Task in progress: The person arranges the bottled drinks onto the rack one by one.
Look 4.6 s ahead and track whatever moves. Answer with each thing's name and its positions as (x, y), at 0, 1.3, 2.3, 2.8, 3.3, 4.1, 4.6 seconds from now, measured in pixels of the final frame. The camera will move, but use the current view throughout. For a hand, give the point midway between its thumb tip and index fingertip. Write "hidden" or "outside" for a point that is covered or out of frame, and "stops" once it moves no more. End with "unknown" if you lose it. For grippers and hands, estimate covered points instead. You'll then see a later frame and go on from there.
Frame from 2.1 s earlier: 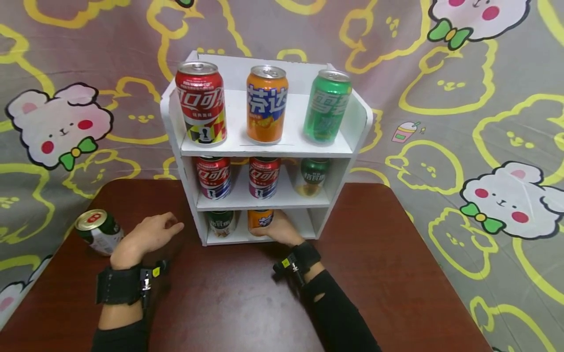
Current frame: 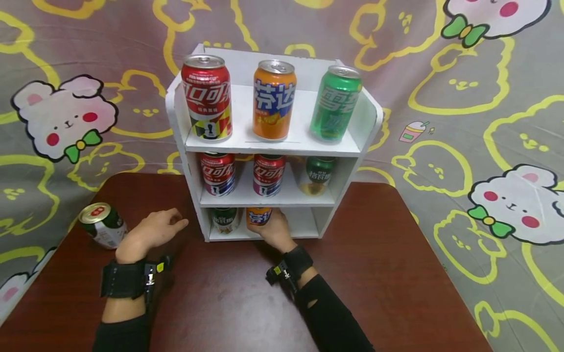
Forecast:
right hand: (254, 215) (257, 214) (293, 246) (321, 255) (338, 262) (345, 259) (347, 256)

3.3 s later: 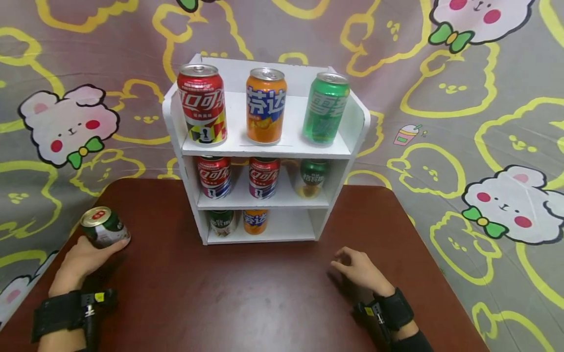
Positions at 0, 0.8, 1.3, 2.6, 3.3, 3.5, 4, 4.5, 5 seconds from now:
green and white can with gold top: (106, 228) (105, 228) (106, 229) (156, 241) (207, 256) (226, 253) (263, 245) (289, 234) (295, 229)
left hand: (104, 240) (104, 218) (104, 219) (166, 235) (218, 255) (237, 253) (273, 243) (297, 230) (304, 223)
right hand: (333, 263) (341, 261) (343, 257) (333, 245) stops

